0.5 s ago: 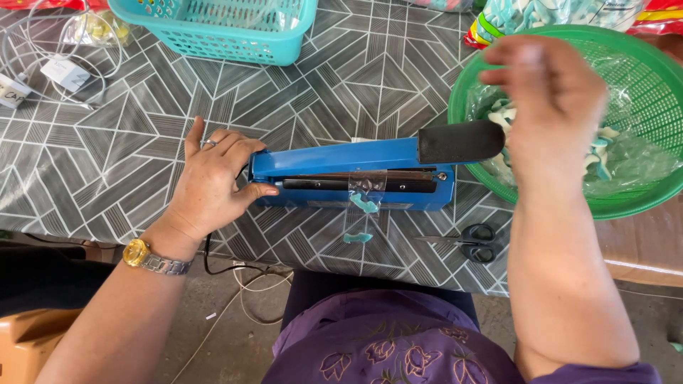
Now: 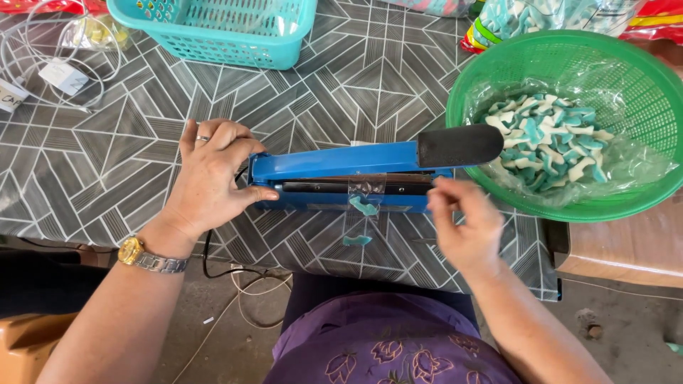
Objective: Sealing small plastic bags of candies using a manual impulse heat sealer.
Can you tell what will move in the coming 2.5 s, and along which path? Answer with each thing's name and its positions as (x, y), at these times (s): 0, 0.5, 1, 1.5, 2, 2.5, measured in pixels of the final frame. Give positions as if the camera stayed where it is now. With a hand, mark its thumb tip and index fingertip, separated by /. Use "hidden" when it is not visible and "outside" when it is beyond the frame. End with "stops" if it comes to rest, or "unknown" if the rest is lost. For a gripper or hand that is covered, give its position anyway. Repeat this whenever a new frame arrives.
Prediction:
small clear plastic bag with blue candies: (364, 203) (365, 200) (369, 197) (368, 205) (367, 205) (362, 221)
left hand: (279, 201)/(261, 152) (354, 243)/(340, 213) (361, 220)/(360, 199) (365, 212)/(366, 198) (366, 211)/(369, 199) (370, 222)/(368, 211)
right hand: (438, 193)/(437, 186) (376, 232)/(373, 216) (379, 191)/(373, 199) (427, 158)/(422, 156) (392, 149)/(382, 123) (381, 228)/(372, 222)

